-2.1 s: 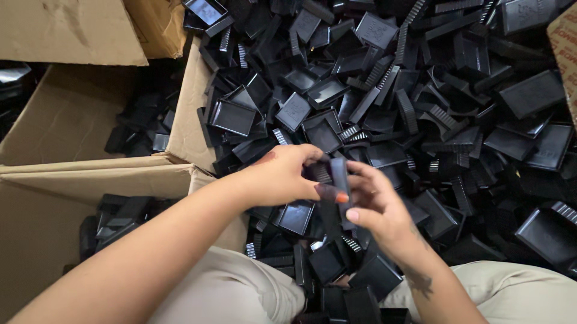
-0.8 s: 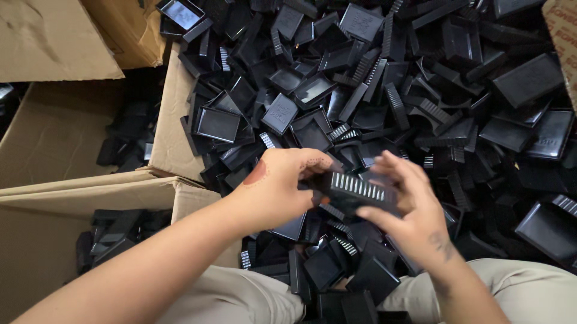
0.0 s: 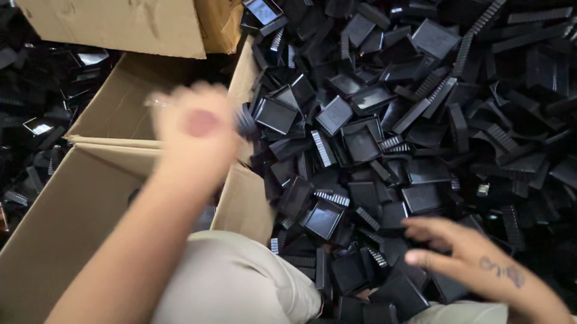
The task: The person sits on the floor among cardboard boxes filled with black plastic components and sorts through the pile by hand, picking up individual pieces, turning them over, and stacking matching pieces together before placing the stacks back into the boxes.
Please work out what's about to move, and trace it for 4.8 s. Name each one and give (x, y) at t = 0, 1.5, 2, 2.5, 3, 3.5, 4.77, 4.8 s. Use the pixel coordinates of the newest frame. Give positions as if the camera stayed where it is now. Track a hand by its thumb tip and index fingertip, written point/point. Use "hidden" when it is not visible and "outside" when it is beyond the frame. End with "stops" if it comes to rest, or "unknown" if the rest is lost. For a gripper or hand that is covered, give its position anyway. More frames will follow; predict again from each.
black plastic case with ribbed edge: hidden (373, 198) (401, 205) (389, 211) (377, 215) hidden hidden hidden
left hand: (244, 130)/(231, 116) (375, 236)/(395, 168) (396, 177)/(398, 168) (398, 187)/(404, 198) (408, 207)/(414, 209) (253, 154)/(235, 84) (337, 208)/(349, 146) (340, 211)/(354, 149)
right hand: (410, 254)/(410, 223) (464, 153)/(478, 127) (418, 234)/(435, 216) (373, 244)/(441, 185) (359, 248)/(424, 184) (418, 242)/(430, 208) (406, 195)/(403, 171) (405, 202)/(401, 176)

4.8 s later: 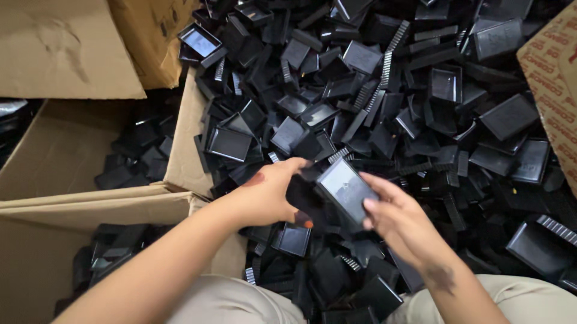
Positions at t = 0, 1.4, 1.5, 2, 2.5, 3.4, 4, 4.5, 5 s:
black plastic case with embossed logo: (347, 192) (355, 240) (349, 259) (245, 238) hidden hidden hidden hidden hidden
glossy black plastic case: hidden hidden hidden hidden hidden (387, 210) (371, 191) (371, 190) (365, 288)
left hand: (310, 228)/(312, 166) (334, 230)/(335, 199) (326, 248)/(331, 216) (213, 243)/(222, 215) (253, 192)/(259, 149) (384, 270)/(390, 180) (395, 198)/(376, 159) (380, 223)/(383, 175) (380, 298)/(371, 275)
right hand: (366, 205)/(358, 182) (368, 222)/(359, 220) (360, 229)/(346, 232) (322, 294)/(318, 274) (367, 170)/(361, 146) (411, 224)/(411, 199) (374, 234)/(403, 182) (369, 238)/(411, 179) (406, 260)/(402, 253)

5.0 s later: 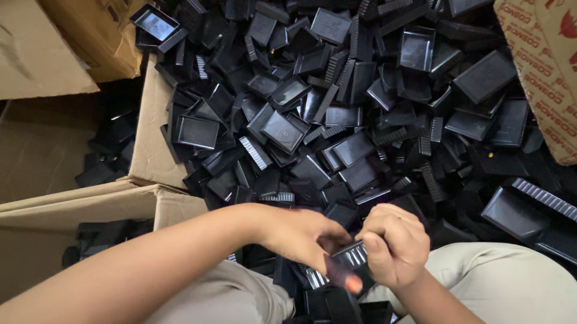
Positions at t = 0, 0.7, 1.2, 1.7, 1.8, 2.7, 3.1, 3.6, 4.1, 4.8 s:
glossy black plastic case: (343, 265) (203, 201) (110, 158) stops
black plastic case with ribbed edge: hidden hidden hidden (318, 207) (291, 188) (313, 221) (324, 216) (352, 262) (50, 115) hidden
left hand: (342, 277)/(342, 253) (168, 183)/(118, 149) (286, 303)/(301, 255) (311, 231)/(306, 155) (311, 205)/(274, 141) (341, 220)/(297, 194) (337, 219)/(295, 182) (335, 283)/(312, 236) (69, 195)/outside (197, 249)/(194, 207)
right hand: (365, 236)/(366, 229) (353, 209)/(362, 187) (329, 217)/(335, 207) (323, 236)/(326, 210) (323, 238)/(331, 202) (350, 212)/(325, 205) (350, 254)/(335, 220) (347, 311)/(347, 267) (336, 299)/(321, 231) (327, 312)/(306, 266)

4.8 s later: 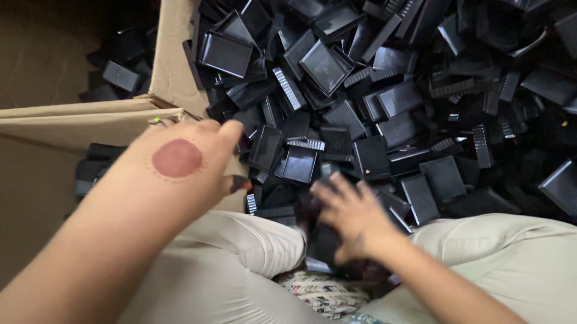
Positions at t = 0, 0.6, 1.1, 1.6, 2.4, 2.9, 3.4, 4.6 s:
black rectangular plastic tray: hidden (368, 152) (373, 143) (339, 133) (369, 135) (373, 139) (292, 166) hidden
left hand: (233, 183)/(231, 136) (343, 210)/(321, 110) (341, 186)/(365, 83) (350, 176)/(351, 95) (374, 160)/(367, 94) (380, 161)/(370, 93) (261, 189)/(256, 157) (243, 237)/(223, 172)
right hand: (344, 261)/(327, 216) (362, 163)/(387, 138) (416, 153)/(399, 142) (413, 157)/(416, 129) (393, 170)/(382, 118) (374, 178)/(382, 125) (361, 239)/(343, 184) (343, 180)/(337, 175)

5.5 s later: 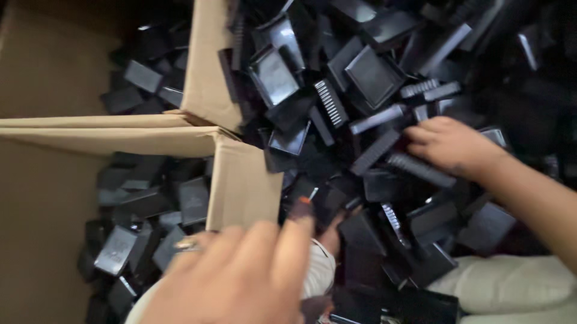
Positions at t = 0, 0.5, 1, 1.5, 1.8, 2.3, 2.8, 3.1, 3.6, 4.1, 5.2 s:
black rectangular plastic cover: hidden hidden hidden hidden hidden hidden (352, 320) (352, 320) (402, 299) (464, 271) (492, 310)
black rectangular plastic tray: hidden hidden hidden hidden hidden hidden hidden (373, 192) (410, 254) (547, 186) hidden
left hand: (321, 286)/(305, 238) (330, 305)/(312, 218) outside/(304, 214) (328, 321)/(302, 229) (316, 312)/(292, 220) (300, 303)/(298, 206) (277, 285)/(270, 197) (270, 283)/(268, 211) (378, 272)/(375, 237) (423, 232)/(441, 222) (469, 290)/(447, 244)
right hand: (419, 158)/(408, 152) (287, 246)/(268, 232) (350, 197)/(343, 183) (291, 252)/(274, 233) (290, 241)/(271, 221) (278, 233)/(266, 219) (343, 202)/(336, 186) (392, 200)/(390, 185) (425, 259)/(434, 241) (533, 196)/(535, 175) (510, 274)/(470, 267)

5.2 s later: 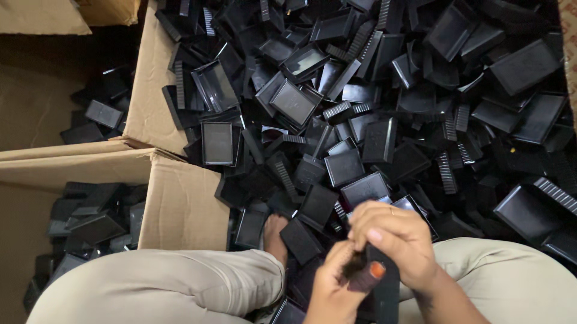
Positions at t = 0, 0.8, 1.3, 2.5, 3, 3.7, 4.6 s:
black rectangular plastic cover: (374, 274) (121, 192) hidden hidden hidden hidden hidden
black plastic case with ribbed edge: hidden hidden hidden (285, 201) (292, 197) (307, 205) (104, 163)
left hand: (376, 269)/(363, 235) (160, 226)/(114, 175) (259, 266)/(271, 190) (262, 246)/(258, 216) (294, 225)/(260, 172) (323, 255)/(295, 171) (88, 170)/(89, 175)
right hand: (370, 238)/(356, 242) (361, 179)/(361, 178) (335, 193)/(312, 157) (315, 210)/(294, 184) (291, 224)/(297, 182) (330, 238)/(316, 179) (325, 299)/(296, 252)

